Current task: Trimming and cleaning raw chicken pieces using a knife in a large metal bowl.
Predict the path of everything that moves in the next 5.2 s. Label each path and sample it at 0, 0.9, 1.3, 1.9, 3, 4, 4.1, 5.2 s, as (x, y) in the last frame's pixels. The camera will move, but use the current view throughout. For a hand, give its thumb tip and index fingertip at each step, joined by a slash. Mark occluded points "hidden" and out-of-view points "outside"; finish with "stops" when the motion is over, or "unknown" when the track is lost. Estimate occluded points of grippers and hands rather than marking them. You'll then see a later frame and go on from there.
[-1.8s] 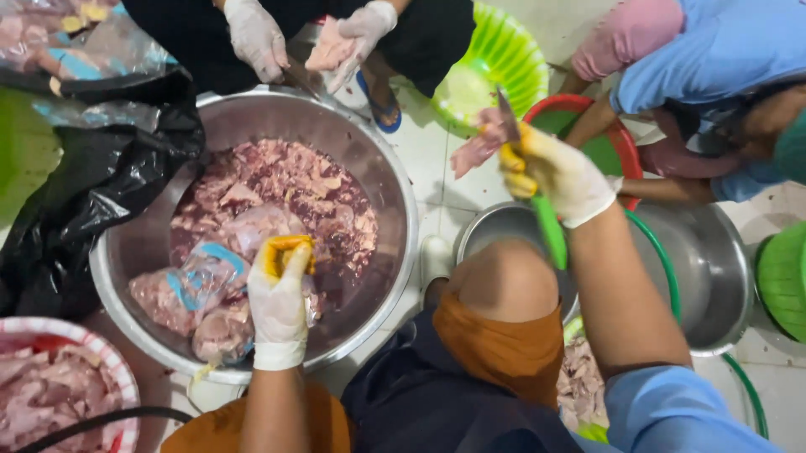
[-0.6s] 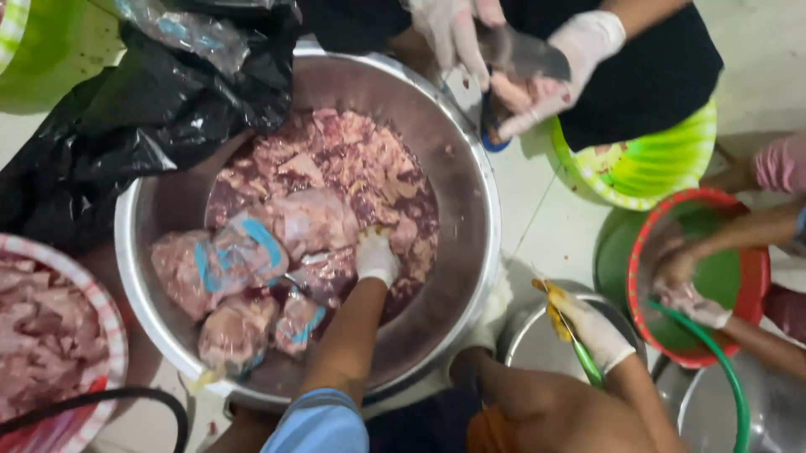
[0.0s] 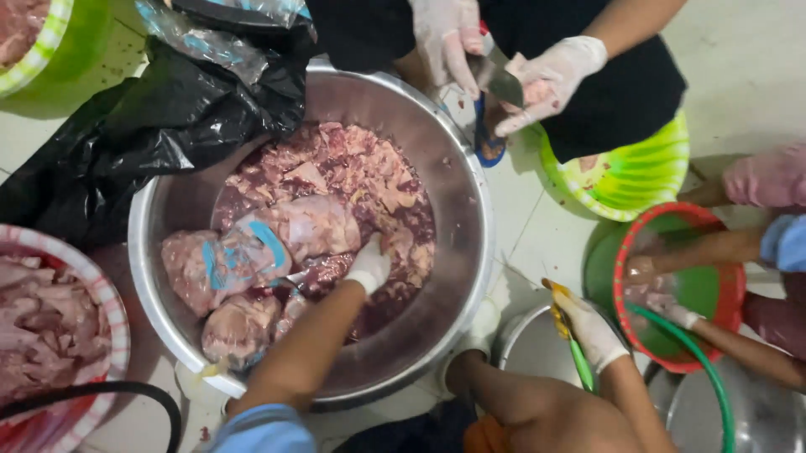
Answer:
green-handled knife: (573, 342) (433, 446) outside (439, 423) (390, 415) (464, 434) (469, 452) (469, 367)
raw chicken piece with pale skin: (393, 245) (361, 386) (331, 352) (352, 384) (318, 362) (365, 401) (363, 415) (308, 373)
left hand: (389, 253)/(384, 242) (377, 428)/(365, 352) (324, 395)/(306, 337) (377, 401)/(373, 362) (331, 380)/(323, 344) (363, 404)/(359, 372) (362, 413)/(359, 381) (332, 370)/(322, 343)
right hand: (556, 293)/(544, 287) (390, 428)/(377, 358) (379, 447)/(354, 341) (376, 395)/(362, 352) (354, 436)/(339, 372) (421, 428)/(377, 383) outside/(378, 407) (407, 314)/(408, 258)

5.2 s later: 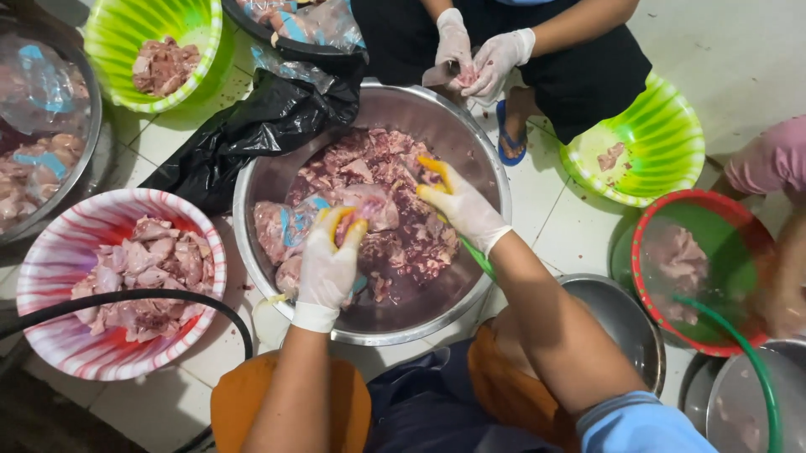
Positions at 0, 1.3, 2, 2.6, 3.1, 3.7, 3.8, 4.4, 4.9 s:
green-handled knife: (458, 234) (435, 260) (435, 265) (429, 271) (430, 268) (437, 270) (441, 262) (444, 262) (434, 276)
raw chicken piece with pale skin: (349, 226) (354, 233) (359, 218) (331, 207) (352, 209) (351, 211) (352, 222) (345, 224) (345, 238)
left hand: (364, 224)/(358, 210) (348, 213)/(340, 207) (399, 233)/(378, 204) (358, 221)/(328, 186) (371, 235)/(342, 190) (353, 245)/(324, 204) (349, 230)/(336, 207) (335, 215)/(321, 198) (321, 211)/(348, 219)
right hand: (413, 186)/(416, 156) (407, 218)/(386, 203) (406, 213)/(388, 243) (401, 237)/(381, 206) (403, 233)/(380, 212) (418, 238)/(391, 219) (419, 219)/(400, 199) (414, 213)/(403, 208) (405, 246)/(376, 205)

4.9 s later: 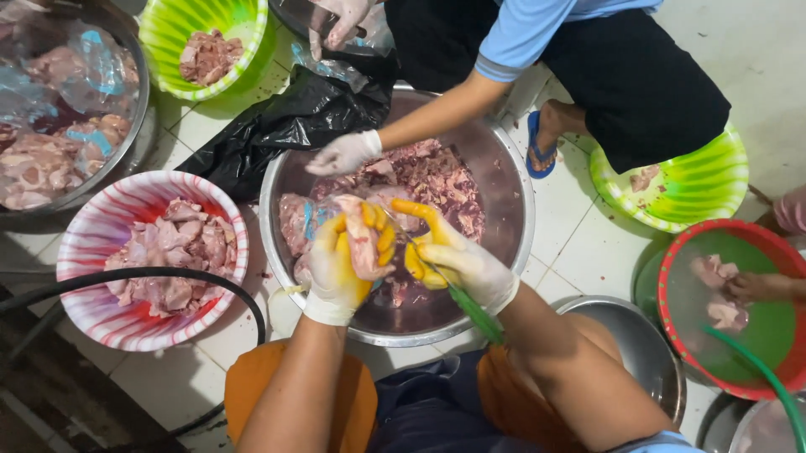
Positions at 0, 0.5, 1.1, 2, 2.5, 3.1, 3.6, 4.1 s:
green-handled knife: (447, 283) (460, 286) (459, 285) (455, 282) (461, 276) (466, 259) (460, 272) (438, 276)
raw chicken piece with pale skin: (361, 238) (387, 266) (400, 229) (387, 228) stops
left hand: (341, 209)/(367, 219) (394, 228)/(411, 233) (399, 246)/(402, 214) (398, 234)/(391, 211) (389, 235)/(395, 210) (381, 237)/(395, 207) (375, 237)/(394, 203) (387, 230)/(387, 201)
right hand: (420, 251)/(395, 208) (426, 261)/(406, 233) (422, 263)/(414, 212) (421, 247)/(405, 210) (428, 233)/(416, 204) (444, 212)/(430, 192) (435, 216)/(427, 206) (406, 257)/(392, 208)

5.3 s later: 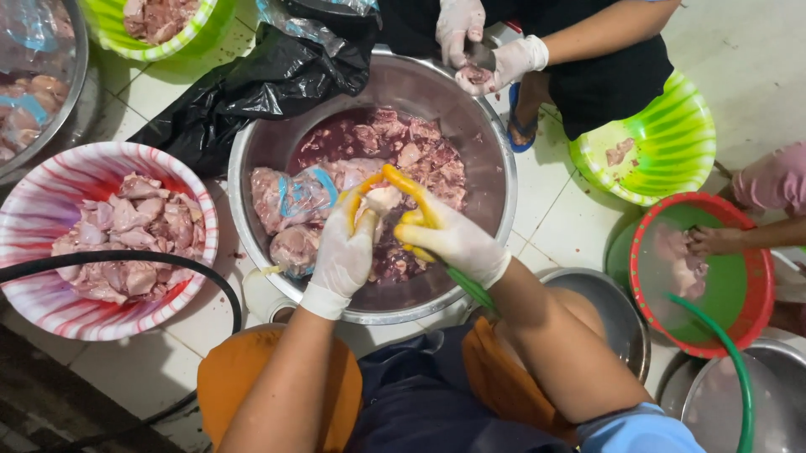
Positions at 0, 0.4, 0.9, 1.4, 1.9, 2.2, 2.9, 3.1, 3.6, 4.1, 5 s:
green-handled knife: (441, 262) (448, 253) (444, 257) (443, 254) (458, 245) (439, 257) (465, 243) (458, 252) (444, 254) (440, 255) (455, 247)
left hand: (371, 210)/(380, 172) (366, 200)/(366, 168) (372, 200)/(364, 174) (368, 204)/(360, 181) (363, 208)/(358, 184) (379, 207)/(383, 198) (370, 204)/(378, 193) (366, 204)/(373, 200) (370, 203)/(366, 188) (371, 200)/(363, 184) (404, 228)/(386, 182)
right hand: (397, 234)/(384, 177) (420, 210)/(402, 172) (414, 211)/(395, 181) (414, 210)/(398, 179) (432, 199)/(413, 169) (403, 229)/(392, 176) (441, 194)/(423, 169) (422, 207)/(423, 179) (412, 209)/(393, 185) (408, 210)/(391, 184) (427, 196)/(413, 179)

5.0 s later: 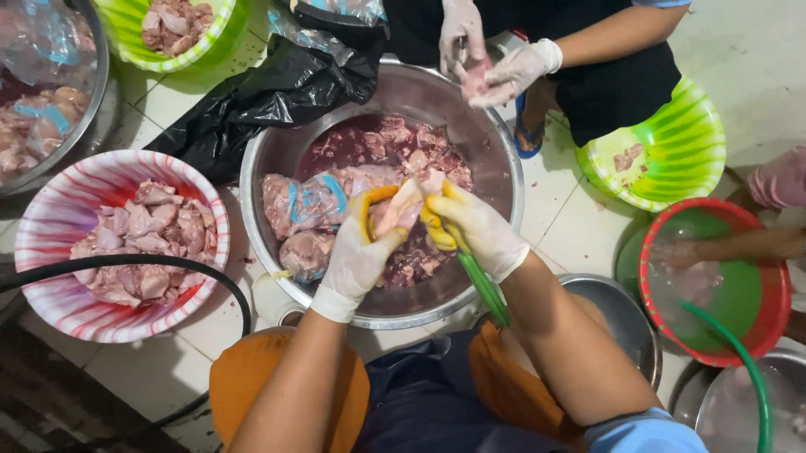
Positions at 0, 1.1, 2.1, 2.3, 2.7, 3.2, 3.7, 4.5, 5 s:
green-handled knife: (461, 252) (446, 258) (453, 248) (444, 260) (450, 260) (458, 235) (436, 250) (432, 265) (456, 255)
raw chicken piece with pale skin: (401, 208) (384, 198) (386, 200) (389, 200) (392, 200) (392, 190) (386, 202) (397, 198) (399, 211)
left hand: (410, 233)/(393, 188) (377, 208)/(369, 182) (374, 212)/(367, 191) (376, 213)/(369, 191) (376, 216)/(369, 192) (367, 202)/(364, 182) (375, 197)/(402, 191) (380, 220)/(387, 185) (398, 231)/(393, 186)
right hand: (433, 202)/(420, 185) (424, 215)/(413, 200) (430, 207)/(414, 189) (414, 232)/(403, 181) (421, 221)/(406, 182) (446, 193)/(436, 194) (423, 212)/(404, 211) (405, 243)/(402, 184) (431, 216)/(419, 190)

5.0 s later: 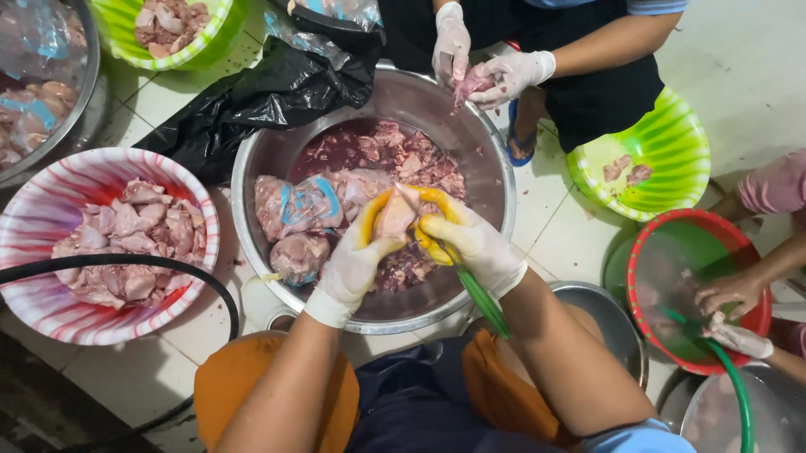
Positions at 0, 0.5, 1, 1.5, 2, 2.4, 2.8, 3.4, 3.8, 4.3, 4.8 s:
green-handled knife: (451, 260) (450, 270) (451, 273) (457, 272) (457, 269) (455, 251) (465, 267) (462, 253) (471, 300) (451, 302) (465, 321)
raw chicken piece with pale skin: (394, 215) (395, 211) (396, 210) (392, 215) (391, 216) (392, 218) (391, 216) (401, 214) (427, 249) (622, 194) hidden
left hand: (393, 235)/(389, 190) (397, 225)/(392, 191) (383, 225)/(387, 197) (379, 227)/(384, 196) (380, 224)/(388, 197) (379, 229)/(386, 198) (381, 239)/(380, 198) (391, 236)/(398, 197) (420, 256)/(416, 233) (622, 201)/(613, 179) (451, 200)/(454, 200)
right hand: (426, 221)/(415, 195) (414, 242)/(403, 196) (415, 237)/(406, 196) (421, 232)/(408, 193) (417, 236)/(405, 193) (429, 210)/(413, 188) (432, 235)/(421, 180) (433, 217)/(426, 194) (427, 287)/(425, 283) (434, 281)/(433, 281) (420, 309)/(427, 315)

